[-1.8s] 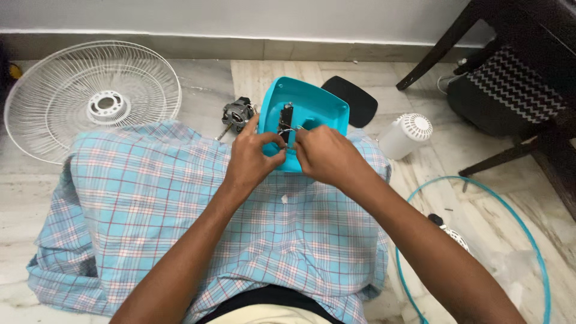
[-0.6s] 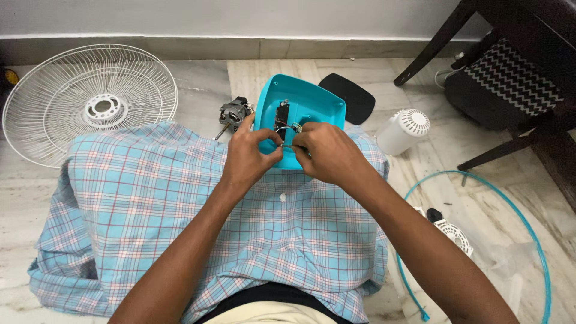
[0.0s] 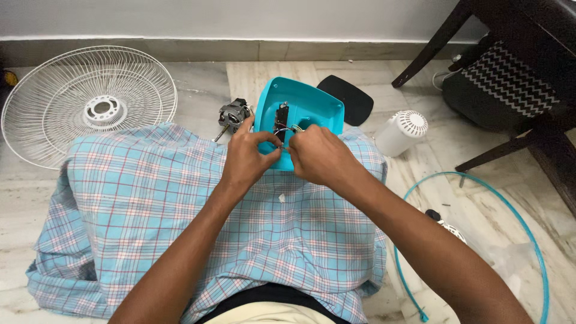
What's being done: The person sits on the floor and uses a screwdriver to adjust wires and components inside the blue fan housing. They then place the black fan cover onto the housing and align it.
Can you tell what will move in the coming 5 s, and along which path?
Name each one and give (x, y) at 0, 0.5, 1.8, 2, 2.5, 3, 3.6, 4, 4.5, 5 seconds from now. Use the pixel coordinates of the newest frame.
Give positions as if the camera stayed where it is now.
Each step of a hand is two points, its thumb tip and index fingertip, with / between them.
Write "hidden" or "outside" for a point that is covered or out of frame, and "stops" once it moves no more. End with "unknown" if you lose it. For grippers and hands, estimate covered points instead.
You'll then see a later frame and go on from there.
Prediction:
right hand: (294, 154)/(301, 157) (292, 160)/(301, 152) (300, 161)/(299, 151) (302, 160)/(290, 151) (298, 158)/(297, 158) (295, 160)/(293, 156) stops

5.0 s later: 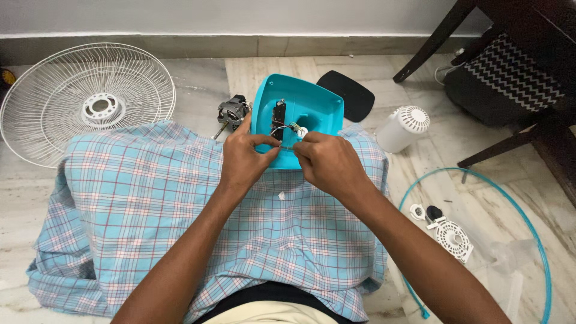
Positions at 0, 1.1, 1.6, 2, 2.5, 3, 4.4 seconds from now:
right hand: (300, 155)/(296, 151) (292, 153)/(303, 156) (300, 159)/(301, 151) (290, 154)/(300, 152) (298, 162)/(299, 153) (289, 160)/(300, 156) (289, 157)/(300, 159)

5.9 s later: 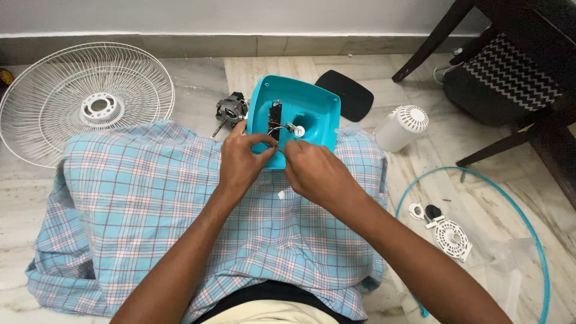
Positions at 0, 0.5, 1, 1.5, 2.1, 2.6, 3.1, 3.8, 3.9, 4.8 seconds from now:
right hand: (290, 162)/(294, 159) (290, 151)/(304, 163) (288, 163)/(299, 160) (290, 165)/(302, 138) (287, 153)/(301, 161) (290, 163)/(296, 158) (287, 163)/(299, 150) (286, 154)/(302, 164) (284, 160)/(300, 156) (291, 160)/(304, 148)

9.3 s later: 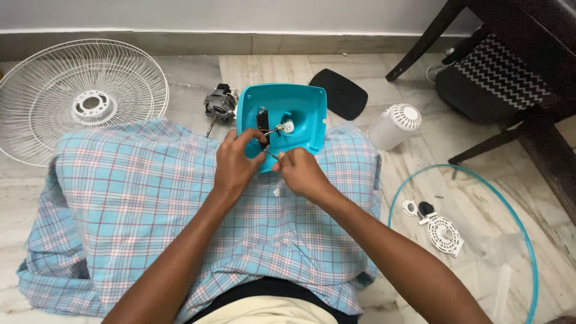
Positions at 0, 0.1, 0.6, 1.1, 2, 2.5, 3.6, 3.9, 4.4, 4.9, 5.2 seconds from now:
blue fan housing with attached motor: (282, 123) (281, 125) (280, 127) (277, 128) (278, 126) (279, 127) (276, 126) (274, 126) (267, 126) (256, 134) (258, 130)
small green-handled screwdriver: (275, 157) (277, 160) (271, 158) (276, 163) (273, 158) (273, 158) (270, 157) (269, 157) (272, 151) (277, 135) (267, 141)
left hand: (260, 154)/(261, 137) (261, 155)/(261, 138) (261, 157)/(260, 141) (260, 159)/(258, 144) (257, 156)/(259, 141) (258, 157)/(260, 142) (259, 157)/(258, 142) (257, 158)/(256, 142) (257, 160)/(243, 136) (247, 148)/(219, 138) (245, 130)/(221, 124)
right hand: (280, 154)/(280, 171) (283, 152)/(276, 169) (287, 171)/(284, 163) (280, 158)/(274, 171) (280, 167)/(280, 163) (279, 168)/(283, 165) (280, 167)/(279, 160) (272, 161)/(272, 166) (274, 155)/(275, 167) (258, 137)/(271, 141) (250, 150)/(260, 145)

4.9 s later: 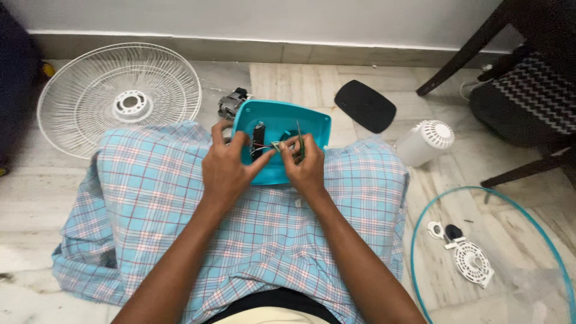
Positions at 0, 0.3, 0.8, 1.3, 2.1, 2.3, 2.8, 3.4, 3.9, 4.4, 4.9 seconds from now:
small green-handled screwdriver: (301, 144) (290, 149) (291, 146) (293, 148) (290, 152) (296, 151) (279, 179) (272, 176) (263, 173) stops
left hand: (271, 155)/(244, 143) (269, 136)/(247, 130) (266, 138)/(246, 129) (249, 153)/(243, 137) (256, 161)/(246, 136) (253, 156)/(224, 122) (260, 158)/(249, 149) stops
right hand: (281, 144)/(294, 149) (272, 156)/(282, 152) (273, 150)/(289, 152) (272, 153)/(289, 154) (275, 152)/(286, 156) (287, 151)/(290, 153) (274, 181)/(274, 174) (271, 182)/(271, 174) (266, 179)/(271, 189) (270, 181)/(276, 177) (267, 184)/(269, 184)

